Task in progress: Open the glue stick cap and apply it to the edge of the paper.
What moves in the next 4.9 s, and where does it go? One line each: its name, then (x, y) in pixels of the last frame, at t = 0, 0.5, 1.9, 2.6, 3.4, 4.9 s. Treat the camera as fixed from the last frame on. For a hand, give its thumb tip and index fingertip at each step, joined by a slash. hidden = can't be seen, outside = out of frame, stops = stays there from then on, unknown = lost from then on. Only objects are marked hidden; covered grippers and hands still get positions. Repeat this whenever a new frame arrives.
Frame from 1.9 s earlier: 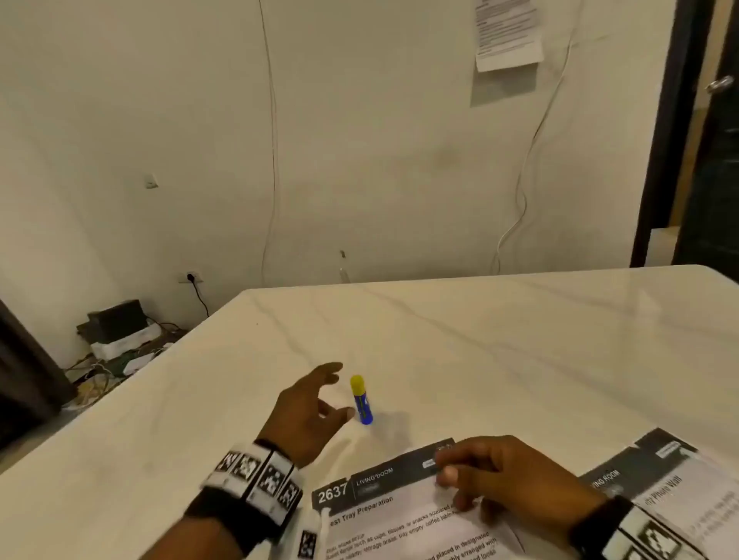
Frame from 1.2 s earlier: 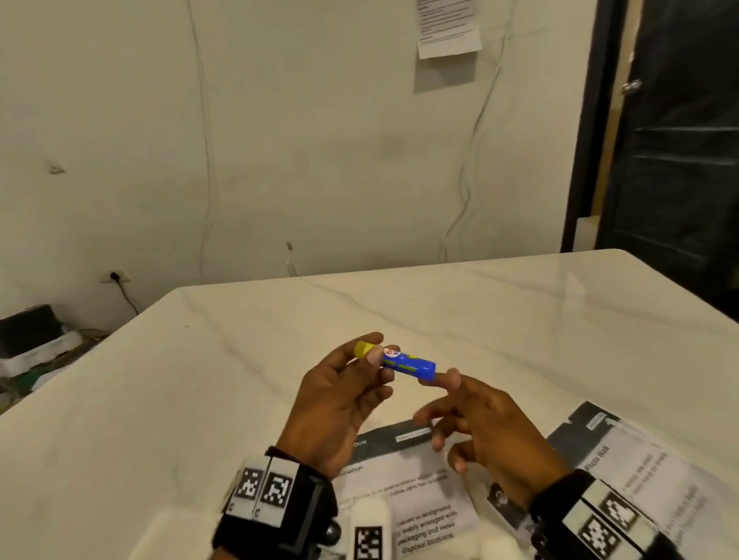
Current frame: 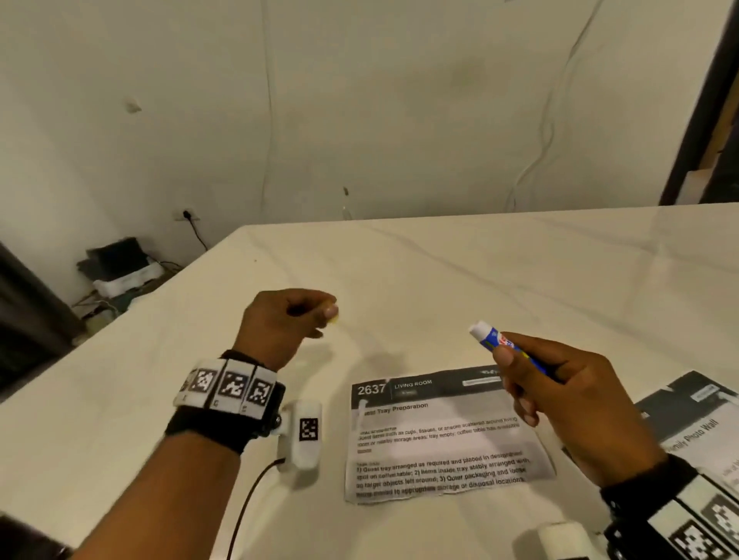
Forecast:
blue glue stick: (508, 349) (511, 350) (490, 330) (494, 331) stops
yellow glue stick cap: (334, 316) (321, 346) (325, 350) stops
left hand: (331, 305)/(331, 297) (325, 352)/(321, 340) (489, 330)/(495, 318) (498, 334)/(504, 320) stops
right hand: (509, 354)/(489, 337) (509, 352)/(492, 347) (524, 350)/(510, 340) (529, 344)/(510, 346) (530, 344)/(513, 339) (538, 335)/(512, 356)

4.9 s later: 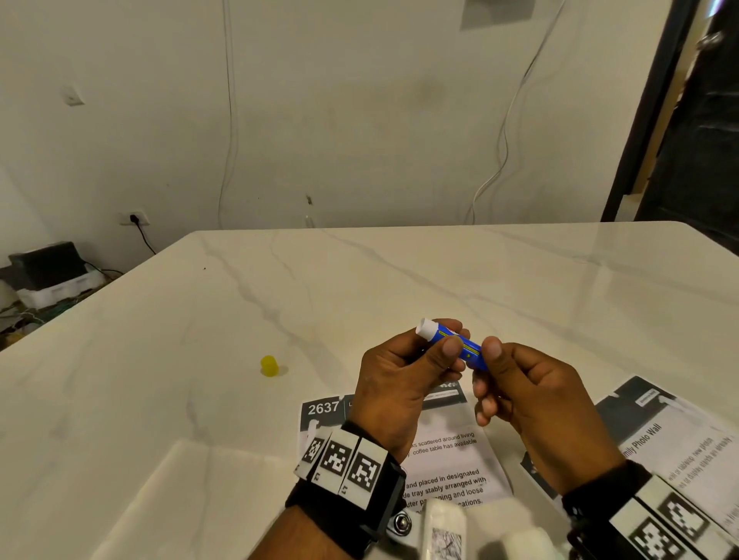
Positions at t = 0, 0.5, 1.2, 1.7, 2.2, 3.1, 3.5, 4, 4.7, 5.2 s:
blue glue stick: (453, 343) (454, 343) (454, 339) (452, 337) (452, 338) (453, 336) (452, 340) (450, 338) (456, 345) (450, 368)
left hand: (458, 345)/(461, 330) (460, 347)/(464, 332) (459, 345)/(463, 329) (457, 341)/(460, 327) (457, 341)/(463, 329) (455, 342)/(459, 327) (458, 344)/(461, 328) (458, 344)/(461, 329) (396, 278)/(396, 257) (329, 414)/(322, 382)
right hand: (493, 345)/(468, 367) (494, 343)/(467, 368) (481, 356)/(469, 355) (481, 357)/(466, 359) (485, 350)/(471, 357) (482, 355)/(467, 344) (488, 340)/(463, 359) (486, 354)/(461, 365) (486, 346)/(456, 370) (476, 357)/(450, 384)

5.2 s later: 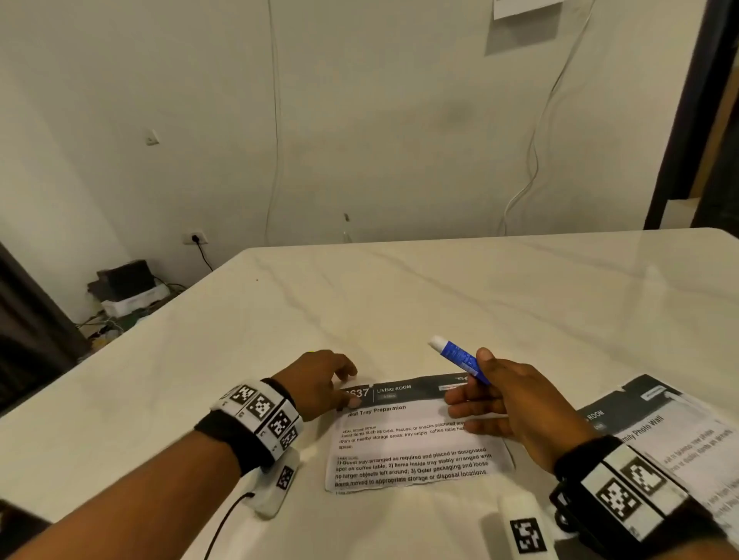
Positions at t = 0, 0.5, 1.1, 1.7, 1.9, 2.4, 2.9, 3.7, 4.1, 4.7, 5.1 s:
blue glue stick: (460, 358) (467, 339) (411, 394) (363, 400) (363, 400) (361, 400) (376, 428) (383, 438) (409, 470) (419, 455) (403, 435)
printed paper numbered 2637: (416, 434) (448, 440) (457, 438) stops
left hand: (360, 397)/(355, 372) (375, 421)/(358, 419) (360, 420)/(339, 410) (365, 426)/(338, 411) (357, 423)/(342, 406) (359, 421)/(339, 405) (368, 425)/(342, 404) (354, 419)/(331, 405) (354, 413)/(340, 395) (356, 415)/(342, 400) (366, 487)/(354, 429)
right hand: (481, 349)/(460, 372) (491, 335)/(469, 348) (422, 385)/(416, 382) (357, 387)/(361, 385) (356, 389)/(362, 386) (354, 390)/(359, 389) (363, 419)/(372, 424) (375, 433)/(385, 435) (397, 456)/(408, 461) (412, 434)/(415, 441) (399, 422)/(398, 433)

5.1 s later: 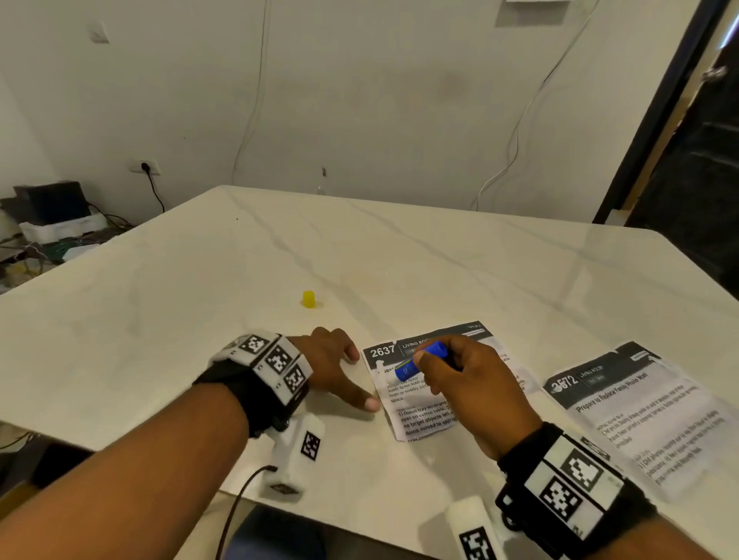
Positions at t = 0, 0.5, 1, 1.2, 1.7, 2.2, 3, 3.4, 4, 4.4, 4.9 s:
blue glue stick: (420, 363) (428, 383) (435, 404) (469, 391) (454, 394) (529, 374) (522, 347) (540, 352) (525, 340) (503, 318) (516, 332)
left hand: (375, 407)/(356, 363) (394, 432)/(369, 367) (393, 432)/(369, 368) (395, 433)/(370, 368) (397, 434)/(371, 371) stops
right hand: (418, 351)/(415, 362) (427, 375)/(425, 376) (429, 398)/(434, 400) (462, 387)/(464, 390) (448, 394)/(451, 393) (525, 370)/(523, 368) (517, 340)/(517, 338) (532, 343)/(533, 341) (519, 333)/(519, 331) (498, 313)/(499, 310) (501, 315)/(509, 320)

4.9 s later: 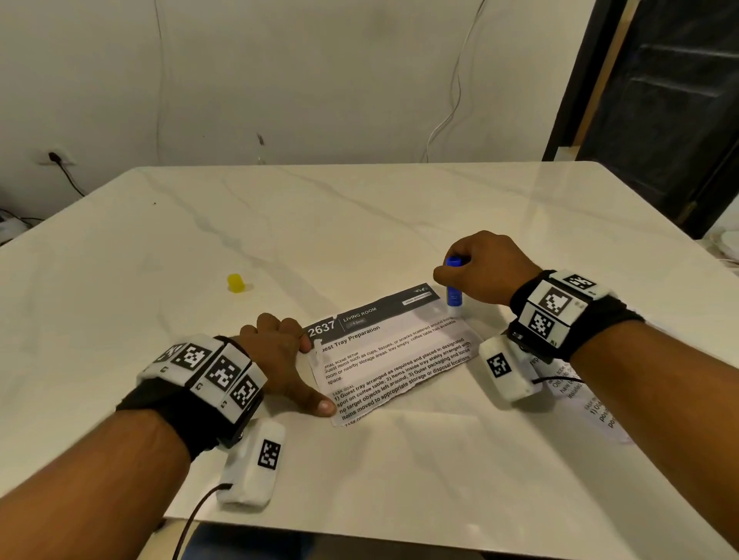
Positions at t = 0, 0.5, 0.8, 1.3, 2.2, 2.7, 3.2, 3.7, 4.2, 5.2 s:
blue glue stick: (454, 284) (434, 270) (446, 278) (458, 284) (313, 303) (311, 305) (319, 309) (357, 288) (386, 277) (413, 262)
left hand: (333, 413)/(309, 351) (335, 414)/(309, 351) (333, 415)/(308, 351) (335, 413)/(309, 350) (334, 406)/(300, 338) stops
right hand: (437, 269)/(447, 272) (428, 266)/(428, 264) (434, 266)/(440, 267) (441, 272)/(453, 278) (310, 296)/(310, 299) (309, 297)/(313, 300) (316, 301)/(322, 303) (355, 280)/(359, 284) (383, 271)/(387, 270) (407, 259)/(413, 256)

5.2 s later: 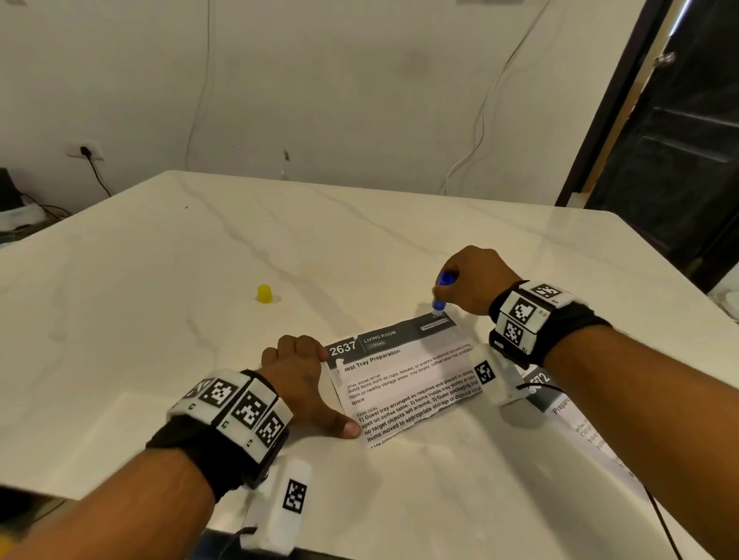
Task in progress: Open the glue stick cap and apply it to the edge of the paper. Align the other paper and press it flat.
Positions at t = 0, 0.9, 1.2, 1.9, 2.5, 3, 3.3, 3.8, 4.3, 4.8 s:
blue glue stick: (442, 292) (420, 308) (451, 295) (416, 291) (278, 287) (248, 314) (253, 318) stops
printed photo wall paper: (572, 410) (572, 410) (572, 410) (572, 410) (572, 410) (572, 410) (572, 410) (572, 410) (682, 418) (676, 313)
left hand: (360, 430)/(324, 355) (359, 429)/(323, 355) (359, 431)/(324, 354) (377, 337)/(355, 306) (292, 297)/(283, 289) (265, 333)/(247, 327) (261, 339)/(229, 322) (435, 408)/(424, 381) (463, 418)/(451, 397) (389, 362)/(352, 291)
right hand: (436, 289)/(441, 286) (416, 298)/(423, 301) (446, 290)/(449, 294) (432, 306)/(419, 299) (427, 320)/(403, 311) (418, 327)/(401, 319) (422, 325)/(406, 316) (624, 397)/(611, 379) (650, 492)/(631, 458) (623, 340)/(576, 325)

